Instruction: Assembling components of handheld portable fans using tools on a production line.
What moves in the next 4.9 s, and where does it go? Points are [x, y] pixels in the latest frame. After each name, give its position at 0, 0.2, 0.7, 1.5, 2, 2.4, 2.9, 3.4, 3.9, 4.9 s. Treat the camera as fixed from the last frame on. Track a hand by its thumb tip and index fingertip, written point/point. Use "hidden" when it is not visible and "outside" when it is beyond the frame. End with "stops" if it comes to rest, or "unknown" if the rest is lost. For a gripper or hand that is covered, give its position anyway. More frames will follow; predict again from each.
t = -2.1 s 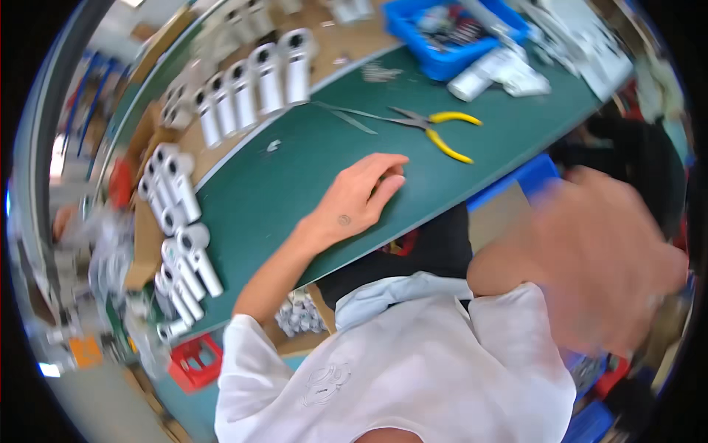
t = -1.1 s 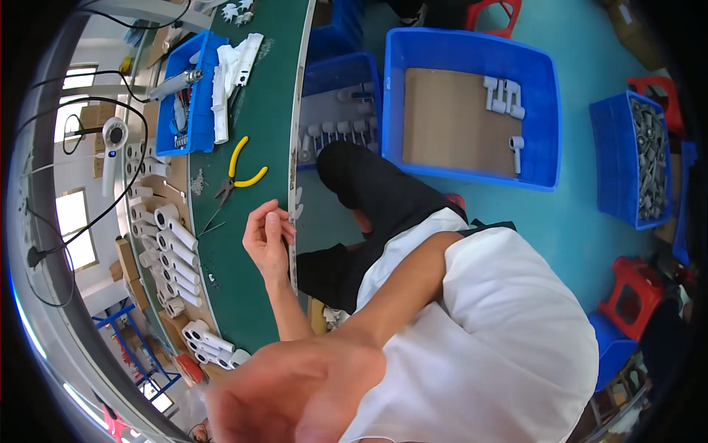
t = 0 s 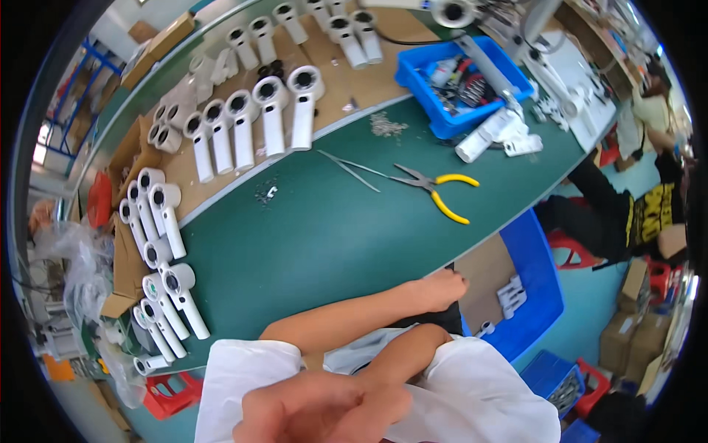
large blue bin with cardboard liner: [503, 282] [503, 282] [503, 282] [503, 282] [492, 284] [495, 299] [499, 306] [504, 308] [506, 310] [520, 301]
red plastic stool: [423, 319] [423, 319] [423, 319] [423, 319] [423, 319] [423, 319] [423, 319] [423, 319] [423, 319] [390, 288]
left hand: [450, 297]/[455, 287] [454, 295]/[461, 289] [451, 295]/[458, 291] [462, 280]/[481, 279] [461, 235]/[465, 213] [451, 231]/[464, 212] [444, 221]/[457, 200] [442, 219]/[455, 195] [441, 220]/[454, 198] [392, 296]/[386, 290]
right hand: outside outside/[186, 439] outside [469, 310]/[456, 311] [453, 316]/[449, 313] [458, 332]/[456, 331] [461, 339]/[456, 338] [465, 341]/[455, 341] [466, 343]/[455, 343] [459, 321]/[451, 327]

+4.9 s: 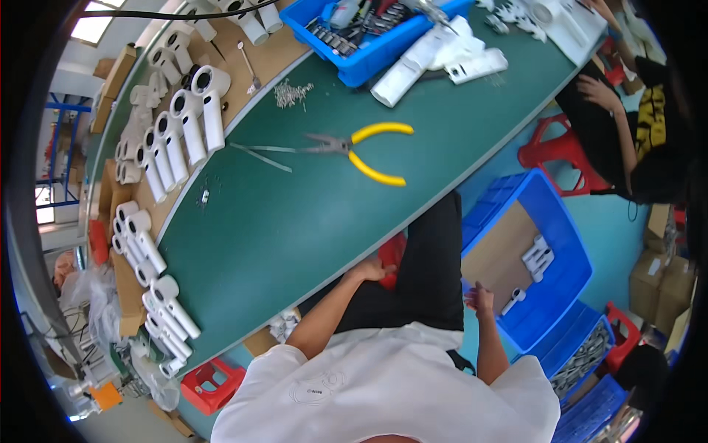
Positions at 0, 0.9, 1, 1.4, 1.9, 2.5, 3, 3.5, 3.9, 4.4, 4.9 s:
blue mesh crate of fan bodies: [478, 175] [478, 175] [478, 175] [478, 175] [478, 175] [478, 175] [478, 175] [478, 175] [467, 147] [449, 194] [452, 197]
red plastic stool: [391, 257] [390, 307] [390, 307] [408, 292] [423, 277] [416, 271] stops
left hand: [392, 267]/[387, 259] [385, 265]/[375, 250] [343, 267]/[317, 256] [325, 240]/[318, 235] [338, 209]/[336, 200] [308, 258]/[302, 254] [357, 244]/[356, 238] [373, 169]/[361, 147] [372, 171]/[374, 160] [402, 236]/[399, 230] [420, 205]/[418, 190]
right hand: [475, 285]/[467, 291] [456, 224]/[461, 213] [451, 215]/[455, 200] [417, 248]/[414, 229] [416, 294]/[412, 287] [403, 296]/[397, 289] [485, 80]/[481, 49] [463, 224]/[456, 218] [478, 220]/[473, 213] [489, 221]/[481, 215] [476, 232]/[470, 220]

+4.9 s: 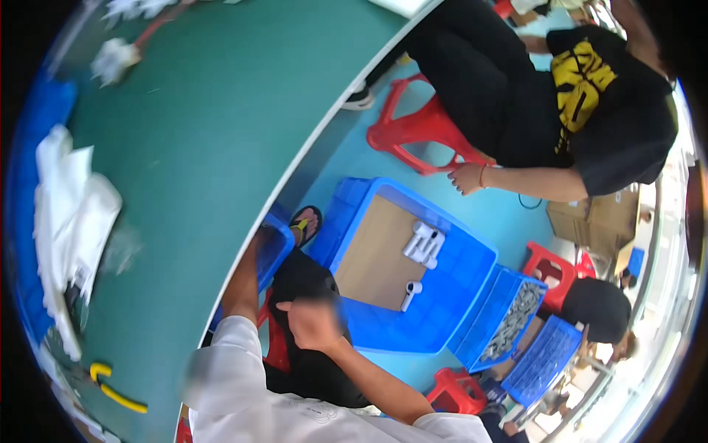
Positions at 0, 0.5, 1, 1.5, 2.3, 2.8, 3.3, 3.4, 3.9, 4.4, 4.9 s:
large blue bin with cardboard liner: [407, 264] [407, 264] [407, 264] [407, 264] [407, 264] [409, 274] [421, 321] [426, 340] [420, 429] [360, 421] outside
blue mesh crate of fan bodies: [271, 246] [199, 232] stops
open white fan body with blue battery: hidden hidden hidden hidden [204, 208] [190, 254] [189, 244] [200, 234] [232, 185] [244, 220] [216, 340]
open white fan body with blue battery: hidden hidden hidden hidden hidden [210, 328] [205, 323] [210, 316] [225, 277] [245, 319] hidden
white fan body with round grille: hidden hidden hidden hidden [208, 226] [189, 299] [182, 294] [190, 284] [213, 247] [234, 303] [236, 398]
left hand: [265, 228]/[258, 209] [269, 231]/[261, 216] [259, 218]/[250, 206] [269, 221]/[256, 214] [223, 233]/[213, 220] [207, 296]/[198, 282] [203, 293]/[194, 275] [213, 287]/[202, 267] [240, 253]/[232, 233] [258, 298]/[244, 272] [255, 381]/[235, 373]
right hand: [297, 314]/[282, 306] [305, 319]/[291, 306] [296, 321]/[281, 309] [298, 314]/[286, 302] [387, 311]/[379, 316] [383, 318]/[380, 316] [376, 339]/[376, 337] [373, 350]/[371, 348] [354, 409]/[347, 400] [309, 399]/[306, 395] [397, 347]/[391, 341]

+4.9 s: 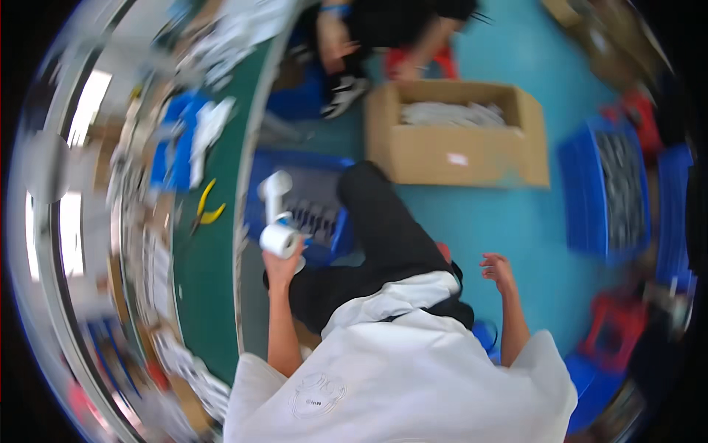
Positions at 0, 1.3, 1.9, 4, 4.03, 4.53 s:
red plastic stool: [442, 253] [400, 250] [348, 254] stops
open white fan body with blue battery: [277, 199] [194, 279] [188, 272] stops
white fan body with round grille: [281, 239] [238, 314] [212, 312] stops
white cylindrical fan motor with wire: hidden hidden hidden [298, 297] [300, 299] [277, 262]
left hand: [303, 239]/[290, 232] [225, 326]/[209, 307] [201, 333]/[173, 327] [275, 302]/[281, 288] [274, 301]/[281, 288] [261, 282]/[268, 280]
right hand: [489, 262]/[483, 259] [398, 279]/[390, 276] [231, 302]/[210, 289] [296, 307]/[271, 287] [297, 311]/[272, 291] [280, 274]/[258, 255]

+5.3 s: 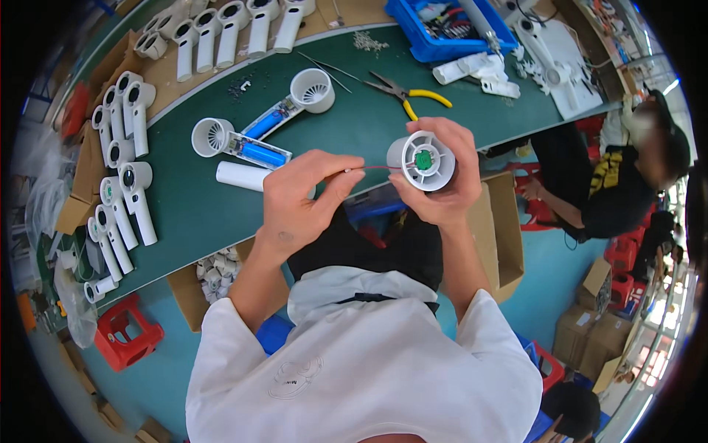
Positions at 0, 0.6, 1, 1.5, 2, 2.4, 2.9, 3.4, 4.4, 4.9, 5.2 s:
open white fan body with blue battery: [288, 107] [300, 108] [299, 105] [294, 109] [294, 109] [294, 109] [294, 109] [319, 97] [369, 138] [365, 135] [372, 144]
white cylindrical fan motor with wire: [423, 161] [369, 46] hidden hidden hidden [370, 43] [385, 51] [392, 46] [459, 121] [421, 197] [444, 168]
left hand: [355, 179]/[357, 157] [300, 125]/[286, 94] [297, 118]/[290, 92] [383, 255]/[391, 240] [389, 266]/[396, 260] [361, 246]/[385, 236] [395, 247]/[409, 235] [310, 119]/[303, 96] [360, 161]/[361, 132] [361, 155]/[356, 124] [361, 162]/[363, 128]
right hand: [393, 175]/[433, 124] [352, 60]/[386, 8] [353, 34]/[376, 4] [369, 31]/[393, 7] [368, 30]/[384, 6] [346, 47]/[368, 23] [371, 47]/[397, 21] [392, 36]/[418, 13] [423, 137]/[501, 91] [413, 195]/[428, 164] [421, 175]/[457, 131]

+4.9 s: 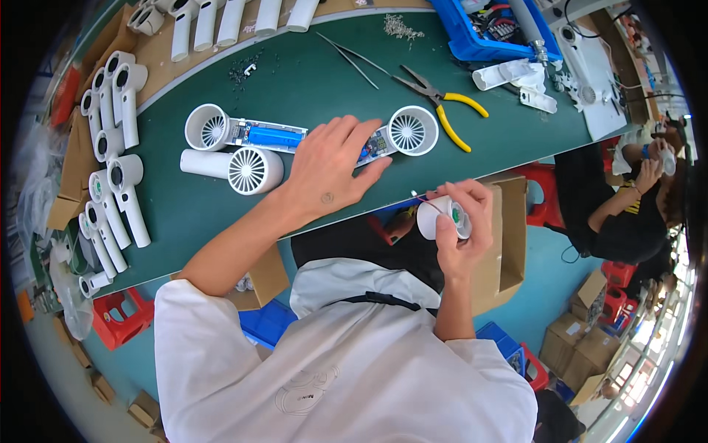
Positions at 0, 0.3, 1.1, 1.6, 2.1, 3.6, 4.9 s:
open white fan body with blue battery: [387, 140] [394, 151] [386, 166] [386, 166] [386, 166] [397, 154] [401, 170]
white cylindrical fan motor with wire: [444, 218] [474, 193] [435, 241] [389, 277] [394, 276] [406, 291] [432, 225]
left hand: [381, 161]/[378, 125] [380, 169]/[386, 132] [383, 212]/[394, 207] [387, 245]/[400, 242] [386, 240]/[399, 234] [403, 123]/[413, 99] [379, 188]/[371, 139]
right hand: [434, 214]/[456, 183] [448, 195]/[496, 154] [398, 246]/[453, 205] [385, 265]/[386, 252] [392, 250]/[386, 241] [412, 241]/[407, 240] [419, 194]/[424, 194]

